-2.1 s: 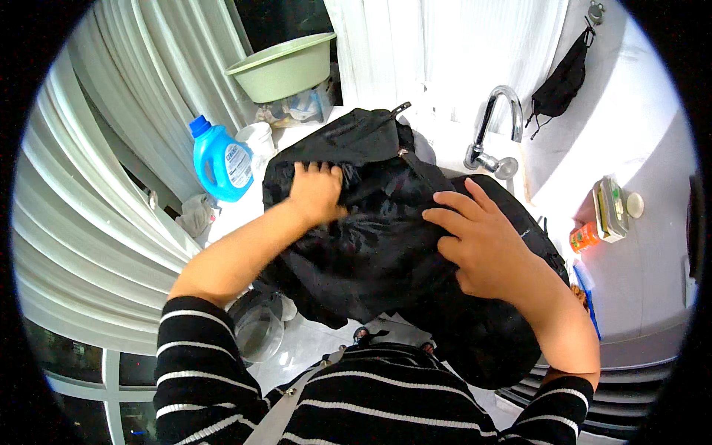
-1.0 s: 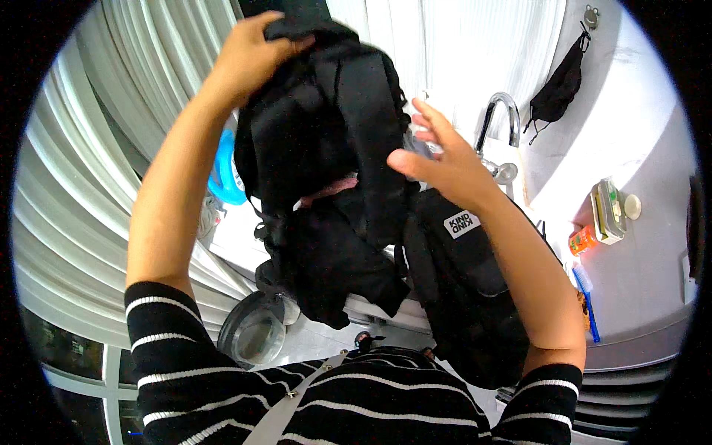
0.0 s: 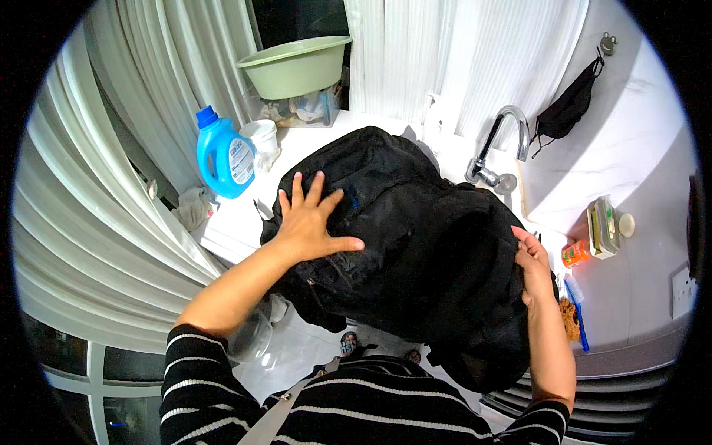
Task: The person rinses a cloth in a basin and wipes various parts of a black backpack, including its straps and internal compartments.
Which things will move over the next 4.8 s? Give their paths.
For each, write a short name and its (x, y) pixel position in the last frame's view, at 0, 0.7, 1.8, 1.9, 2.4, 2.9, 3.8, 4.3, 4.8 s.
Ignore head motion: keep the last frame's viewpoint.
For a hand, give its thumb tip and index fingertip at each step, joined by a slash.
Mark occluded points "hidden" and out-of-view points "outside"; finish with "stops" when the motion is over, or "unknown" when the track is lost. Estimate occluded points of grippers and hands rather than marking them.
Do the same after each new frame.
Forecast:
black backpack with blue and white lettering: (398, 236) (400, 228) (392, 233) (390, 233) (375, 236) (370, 230) (372, 235) (361, 231) (360, 228)
left hand: (353, 246)/(333, 191) (288, 146)/(288, 155) (372, 245)/(371, 223) (376, 256)/(376, 233) (352, 250)/(351, 243) (296, 176)/(292, 172) (320, 152)/(313, 146) (354, 276)/(355, 249) (358, 261)/(359, 246)
right hand: (516, 258)/(510, 232) (510, 287)/(494, 262) (475, 305)/(467, 293) (474, 307)/(466, 294) (391, 258)/(380, 236) (400, 243)/(392, 227) (364, 221)/(358, 219) (410, 248)/(420, 244) (377, 192)/(385, 189)

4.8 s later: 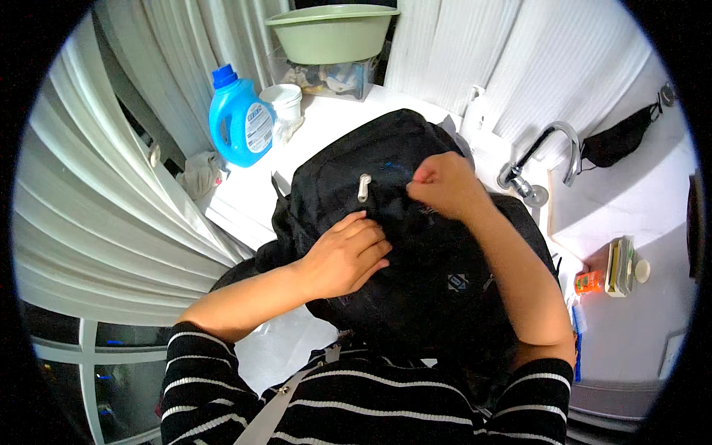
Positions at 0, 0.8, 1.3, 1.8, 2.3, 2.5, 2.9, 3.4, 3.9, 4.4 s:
black backpack with blue and white lettering: (389, 228) (396, 203) (425, 197) (407, 229) (398, 237) (405, 236) (428, 244) (439, 250) (459, 264) (465, 268)
left hand: (384, 266)/(388, 250) (439, 262)/(446, 209) (467, 259)/(466, 234) (370, 174)/(371, 148) (365, 160)/(365, 150) (375, 178)/(372, 157) (453, 317)/(433, 292) (438, 283)/(423, 282) (507, 259)/(508, 251) (482, 210)/(478, 205)
right hand: (413, 189)/(422, 186) (497, 160)/(505, 162) (530, 195)/(534, 197) (455, 267)/(452, 245) (394, 189)/(391, 171) (433, 279)/(424, 237) (480, 328)/(482, 313) (492, 281)/(503, 272) (520, 265)/(525, 257) (515, 222)/(508, 212)

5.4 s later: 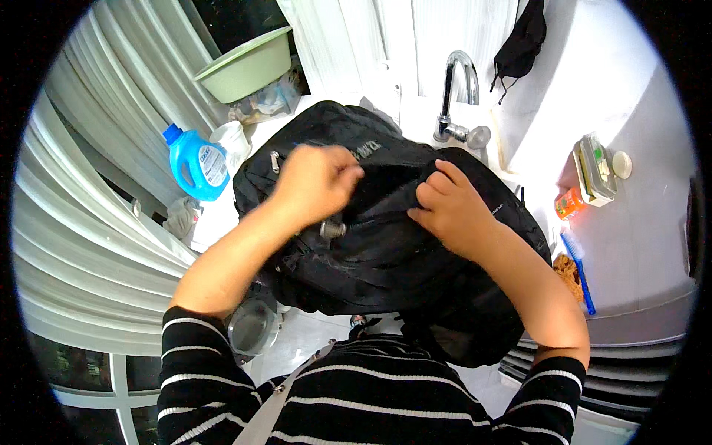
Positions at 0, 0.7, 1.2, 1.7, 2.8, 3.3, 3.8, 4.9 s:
black backpack with blue and white lettering: (350, 211) (343, 201) (322, 193) (316, 186) (343, 210) (336, 209) (336, 209) (315, 218)
folded white paper: hidden hidden hidden hidden (428, 212) (422, 217) (446, 269) hidden
left hand: (357, 173)/(350, 169) (328, 179)/(336, 164) (426, 258)/(433, 238) (400, 235)/(400, 220) (319, 136)/(312, 127) (403, 208)/(405, 203) (388, 226)/(380, 206) (270, 230)/(284, 138)
right hand: (428, 222)/(423, 215) (373, 258)/(364, 245) (380, 240)/(373, 235) (327, 183)/(328, 180) (432, 213)/(420, 207) (420, 218)/(420, 202) (476, 276)/(476, 274) (345, 184)/(335, 170)

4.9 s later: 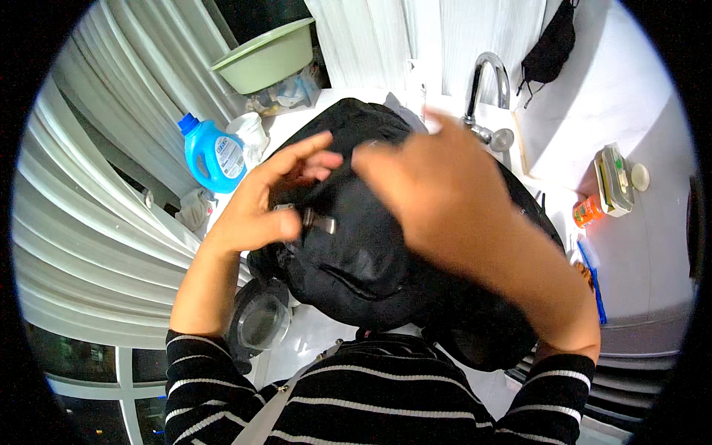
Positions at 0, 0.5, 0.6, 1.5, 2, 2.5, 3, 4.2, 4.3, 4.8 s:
black backpack with blue and white lettering: (350, 217) (340, 189) (336, 190) (351, 191) (376, 205) (365, 185) (326, 163) (347, 200) (346, 197) (336, 204)
crumpled white tissue: hidden (322, 150) (322, 150) (446, 251) (459, 382) hidden hidden hidden hidden hidden
left hand: (309, 232)/(321, 129) (239, 91)/(246, 89) (241, 100)/(247, 99) (277, 101)/(286, 100) (314, 93)/(319, 92) (292, 128)/(309, 91) (230, 87)/(236, 80) (317, 122)/(311, 112) (318, 124)/(309, 109) (332, 195)/(339, 162)
right hand: (391, 184)/(380, 168) (386, 320)/(378, 253) (372, 287)/(385, 265) (466, 270)/(453, 251) (497, 364)/(504, 328) (415, 62)/(409, 51) (364, 222)/(361, 213) (324, 249)/(344, 229) (352, 294)/(346, 243) (376, 287)/(378, 277)

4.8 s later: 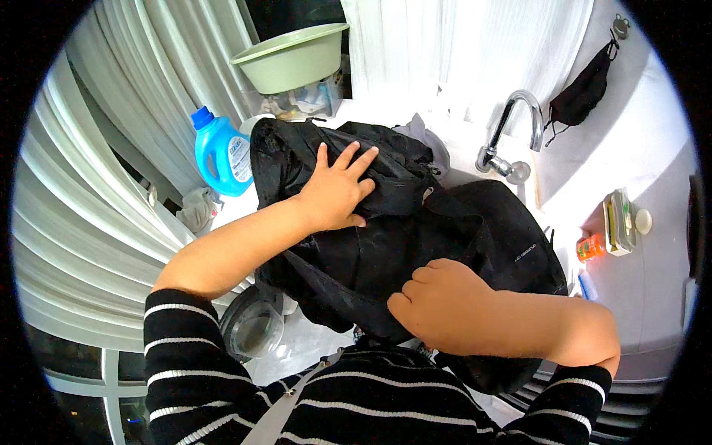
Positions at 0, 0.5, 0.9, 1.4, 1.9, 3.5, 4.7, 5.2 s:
black backpack with blue and white lettering: (362, 228) (374, 211) (387, 218) (342, 100) (362, 132) (393, 205) (388, 248) (370, 241)
left hand: (357, 218)/(367, 184) (313, 121)/(325, 102) (412, 249)/(409, 215) outside outside (286, 303)/(286, 299) (338, 240)/(317, 230) (343, 187)/(332, 168)
right hand: (411, 320)/(414, 311) (433, 320)/(436, 309) (463, 189)/(460, 180) (412, 145)/(480, 55) (468, 149)/(512, 104) (366, 236)/(382, 233) (439, 284)/(437, 277) (456, 254)/(447, 234)

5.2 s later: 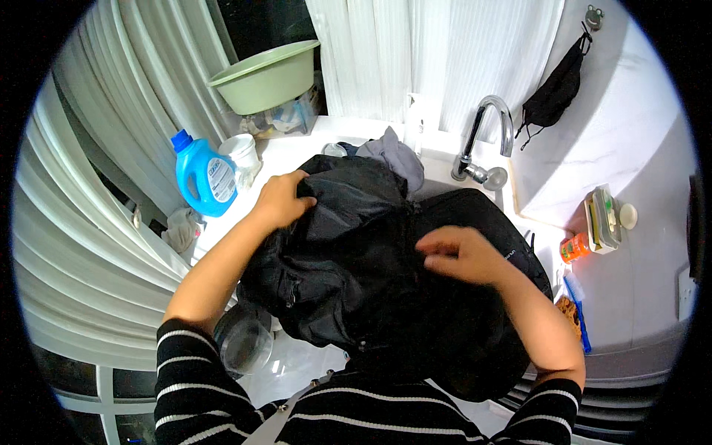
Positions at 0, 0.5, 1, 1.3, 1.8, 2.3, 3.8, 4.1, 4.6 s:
black backpack with blue and white lettering: (345, 256) (371, 255) (360, 221) (320, 219) (320, 277) (328, 284) (376, 236) stops
left hand: (316, 205)/(306, 186) (311, 292)/(328, 286) (340, 269)/(325, 216) (323, 310)/(325, 271) (298, 205)/(300, 185) (266, 215)/(254, 195) (293, 129)/(296, 94) (312, 153)/(305, 119) (322, 170)/(312, 117)
right hand: (429, 266)/(419, 247) (406, 196)/(419, 210) (409, 148)/(403, 117) (372, 219)/(352, 190) (358, 287)/(329, 239) (366, 291)/(350, 261) (430, 252)/(415, 205) (375, 243)/(407, 195) (437, 184)/(427, 181)

